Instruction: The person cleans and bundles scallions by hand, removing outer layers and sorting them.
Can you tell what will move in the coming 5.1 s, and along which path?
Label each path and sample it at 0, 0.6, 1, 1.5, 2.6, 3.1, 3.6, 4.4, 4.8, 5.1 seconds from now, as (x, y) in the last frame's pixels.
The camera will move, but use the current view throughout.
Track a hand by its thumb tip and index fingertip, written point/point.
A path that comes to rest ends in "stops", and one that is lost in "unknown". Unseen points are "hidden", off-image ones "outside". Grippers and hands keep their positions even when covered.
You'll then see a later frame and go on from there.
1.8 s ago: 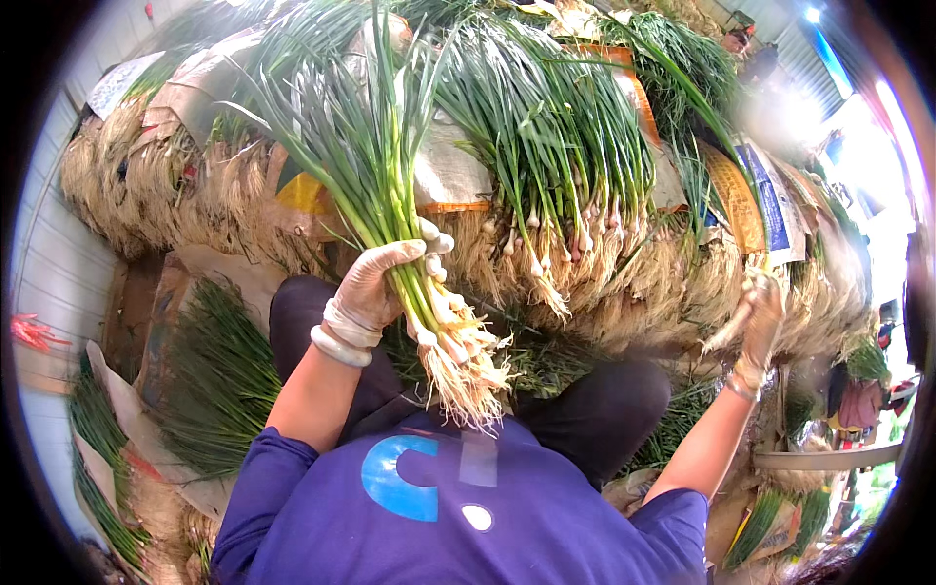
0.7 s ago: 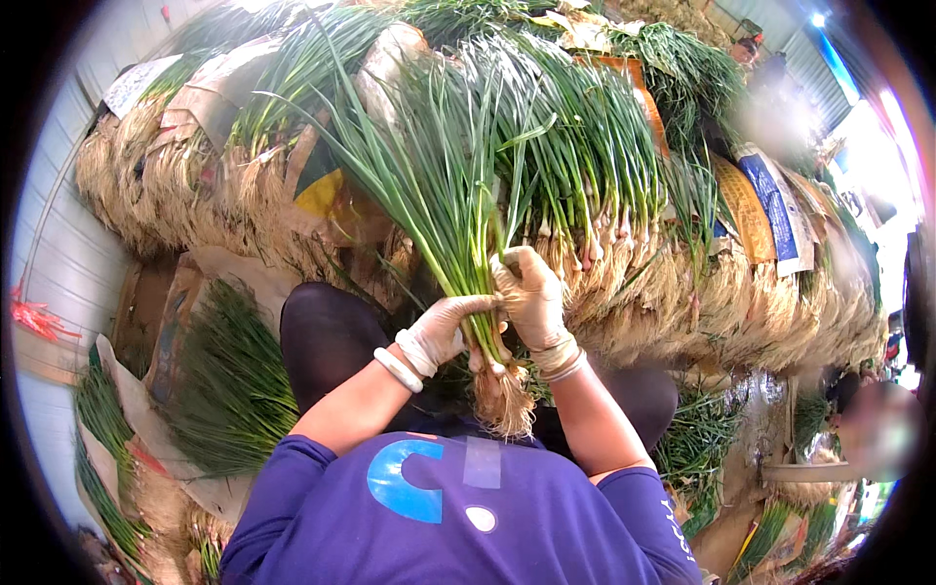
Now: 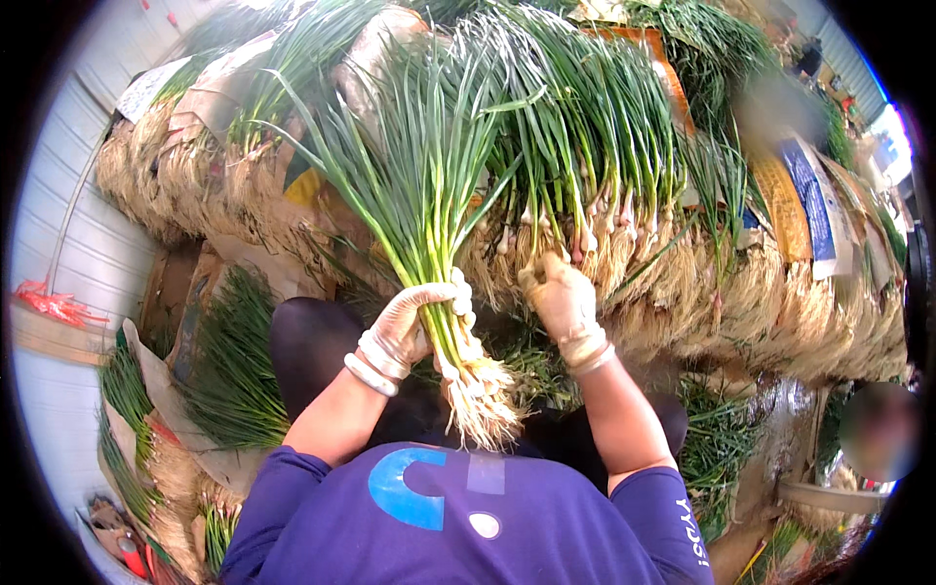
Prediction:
large bunch of scallions: (421, 234) (438, 267) (443, 251) (432, 246) (415, 251) (403, 259) (416, 254) (426, 261) (415, 253) (421, 254)
left hand: (448, 294)/(463, 280) (473, 317)/(499, 304) (482, 328)/(504, 317) (460, 324)/(491, 306) (452, 329)/(469, 319) (435, 332)/(459, 311) (452, 322)/(470, 307) (449, 323)/(476, 309) (443, 313)/(469, 295) (442, 314)/(474, 308)
right hand: (526, 271)/(541, 272) (509, 348)/(501, 343) (490, 262)/(489, 262) (510, 339)/(513, 327) (479, 283)/(468, 280) (573, 254)/(582, 249) (576, 238)/(586, 234) (489, 327)/(486, 325) (581, 252)/(599, 248) (526, 349)/(532, 348)

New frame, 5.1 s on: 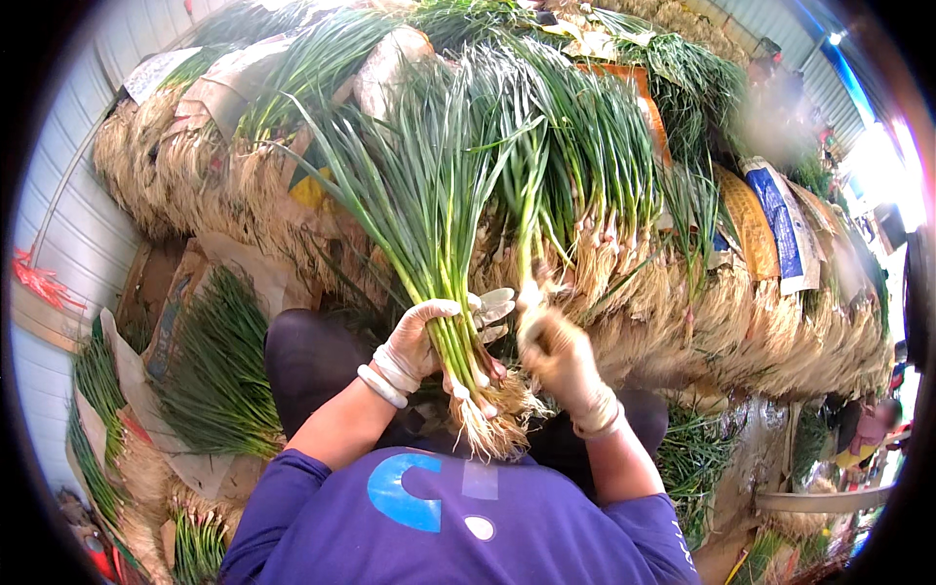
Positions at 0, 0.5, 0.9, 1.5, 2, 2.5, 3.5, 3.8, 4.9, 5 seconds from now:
large bunch of scallions: (434, 252) (440, 255) (428, 256) (438, 258) (424, 252) (351, 234) (369, 251) (414, 260) (398, 253) (404, 251)
left hand: (450, 307)/(479, 304) (433, 306)/(461, 307) (424, 316)/(437, 315) (442, 316)/(463, 320) (433, 307)/(470, 296) (368, 295)/(396, 259) (403, 301)/(423, 276) (444, 319)/(465, 300) (414, 306)/(451, 283) (418, 304)/(452, 283)
right hand: (524, 344)/(531, 342) (503, 303)/(497, 293) (546, 212)/(559, 205) (482, 270)/(469, 276) (503, 362)/(506, 354) (564, 270)/(569, 237) (546, 268)/(550, 262) (507, 319)/(510, 328) (576, 263)/(587, 252) (576, 256)/(586, 243)

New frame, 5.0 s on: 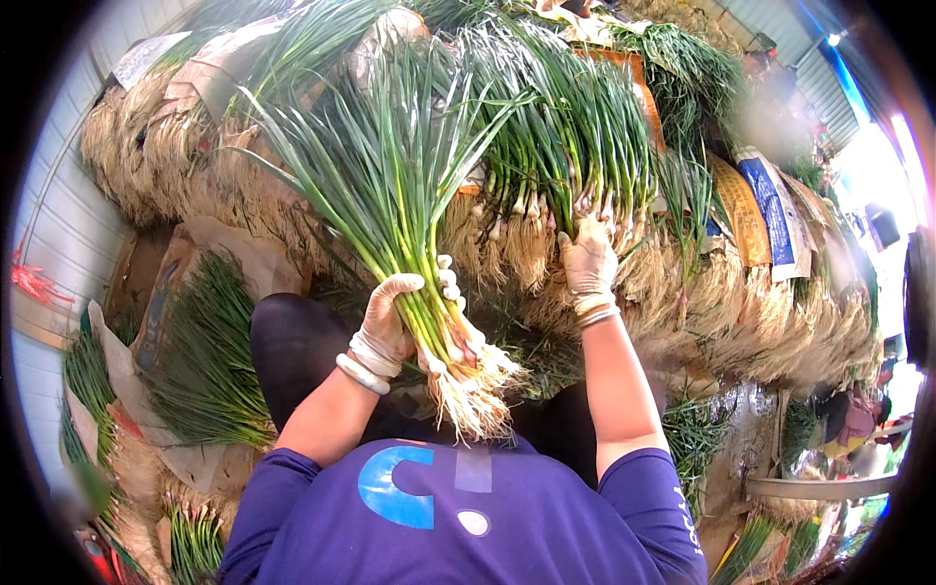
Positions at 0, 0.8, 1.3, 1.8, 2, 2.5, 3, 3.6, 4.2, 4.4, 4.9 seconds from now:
large bunch of scallions: (399, 227) (416, 247) (423, 252) (439, 256) (439, 253) (451, 233) (449, 255) outside hidden hidden outside
white woven sack with orange edge: (392, 41) (392, 41) (392, 41) (392, 41) (392, 41) (392, 41) (392, 41) (392, 41) (392, 41) (392, 41) (421, 122)
left hand: (414, 281)/(448, 260) (444, 303)/(472, 289) (439, 291)/(467, 280) (466, 273)/(485, 261) (471, 257)/(493, 252) (531, 195)/(537, 198) (588, 100)/(610, 111) outside unknown
right hand: (569, 235)/(580, 223) (486, 251)/(481, 248) (599, 334)/(607, 319) (538, 358)/(545, 345) (616, 364)/(619, 357) (682, 304)/(686, 299) (795, 295)/(769, 222) (531, 291)/(525, 260) (429, 256)/(430, 230) (407, 214)/(411, 177) (457, 245)/(465, 235)

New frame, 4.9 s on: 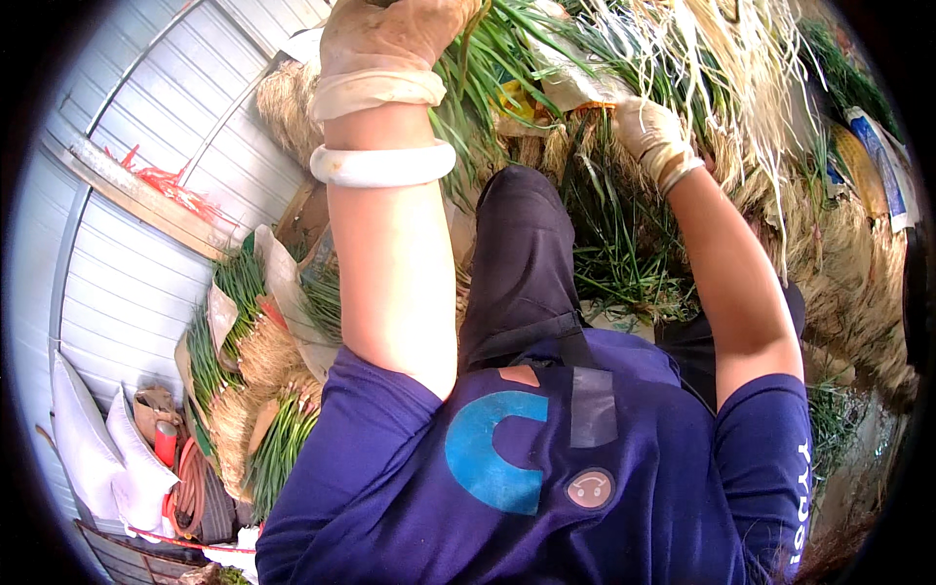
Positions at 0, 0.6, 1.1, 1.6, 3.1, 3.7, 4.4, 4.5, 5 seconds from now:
large bunch of scallions: (490, 29) (474, 32) outside (366, 111) (403, 298) (468, 120) stops
small bunch of scallions: hidden hidden hidden hidden hidden hidden (697, 106) (687, 98) (666, 121)
white woven sack with orange edge: (578, 73) (574, 67) (527, 49) (564, 70) (573, 45) stops
left hand: outside outside outside (271, 37)/(279, 12) (410, 326)/(406, 331) (514, 87)/(520, 84) (701, 136)/(708, 147) (684, 135)/(700, 143) (662, 155)/(672, 163)
right hand: (614, 118)/(619, 116) (558, 134)/(562, 128) (506, 99)/(496, 86) (493, 79)/(471, 73) (610, 232)/(604, 217) (714, 121)/(723, 134) (729, 134)/(717, 135) (700, 122)/(687, 122) (670, 139)/(665, 141)

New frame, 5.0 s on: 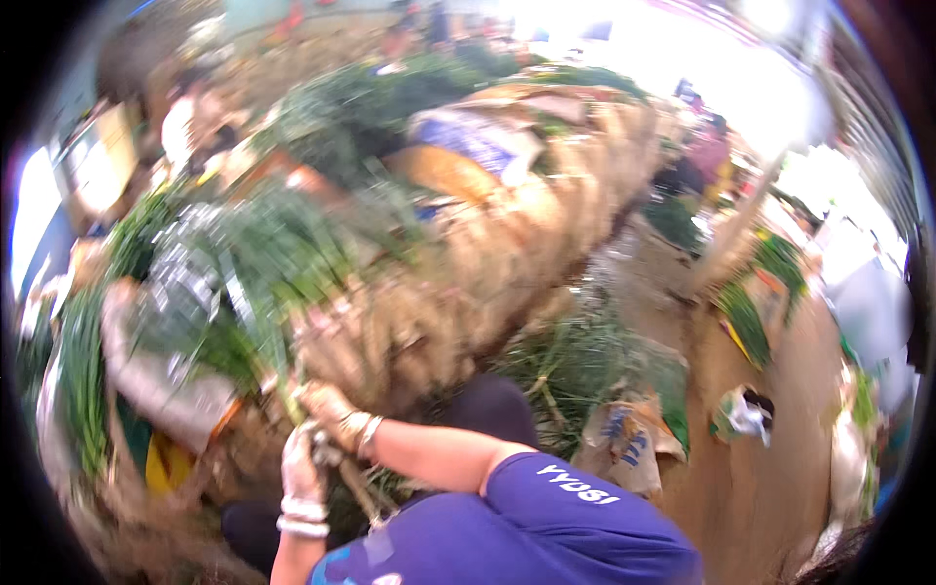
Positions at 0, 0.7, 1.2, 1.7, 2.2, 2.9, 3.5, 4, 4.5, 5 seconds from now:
small bunch of scallions: (281, 383) (233, 380) (292, 362) (293, 379) (291, 370) (297, 375) (318, 375) (307, 379) (285, 384) (292, 367)
left hand: (307, 425)/(318, 423) (262, 421)/(264, 408) (314, 390)/(322, 381) (327, 410)/(339, 417) (300, 404)/(324, 397) (328, 403)/(340, 404) (346, 408)/(355, 408) (333, 416)/(345, 401) (320, 419)/(338, 406) (345, 422)/(354, 407)
right hand: (296, 390)/(295, 396) (347, 310)/(344, 312) (337, 412)/(342, 401) (339, 357)/(336, 365) (358, 309)/(359, 298) (329, 363)/(322, 375) (360, 365)/(361, 368) (326, 363)/(323, 361) (286, 368)/(287, 357) (302, 365)/(299, 373)

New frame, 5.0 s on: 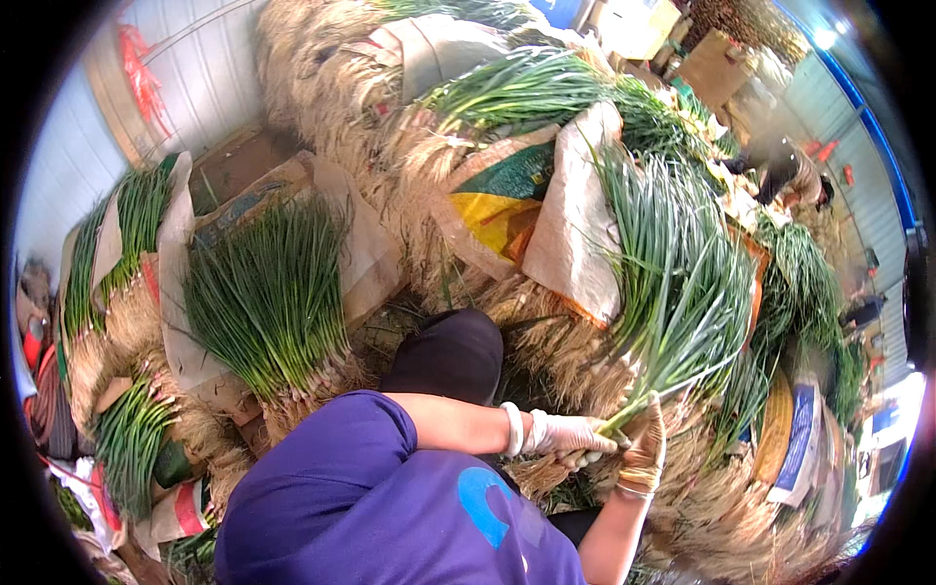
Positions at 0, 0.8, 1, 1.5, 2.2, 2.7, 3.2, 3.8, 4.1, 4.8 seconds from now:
small bunch of scallions: (651, 383) (617, 342) (621, 347) (628, 335) (647, 365) (640, 363) (635, 337) (634, 359) (633, 367) (622, 358)
left hand: (614, 449)/(621, 447) (599, 386)/(605, 413) (606, 395)/(608, 419) (616, 384)/(618, 392) (636, 430)/(626, 425) (640, 402)/(638, 408) (633, 390)/(635, 382) (632, 404)/(634, 404) (624, 415)/(627, 415) (615, 396)/(615, 402)
right hand: (657, 395)/(643, 388) (713, 327)/(708, 333) (698, 382)/(700, 394) (642, 443)/(644, 436) (651, 411)/(651, 410) (675, 452)/(677, 454) (681, 387)/(686, 382) (678, 466)/(693, 458) (646, 433)/(635, 427) (637, 428)/(632, 427)

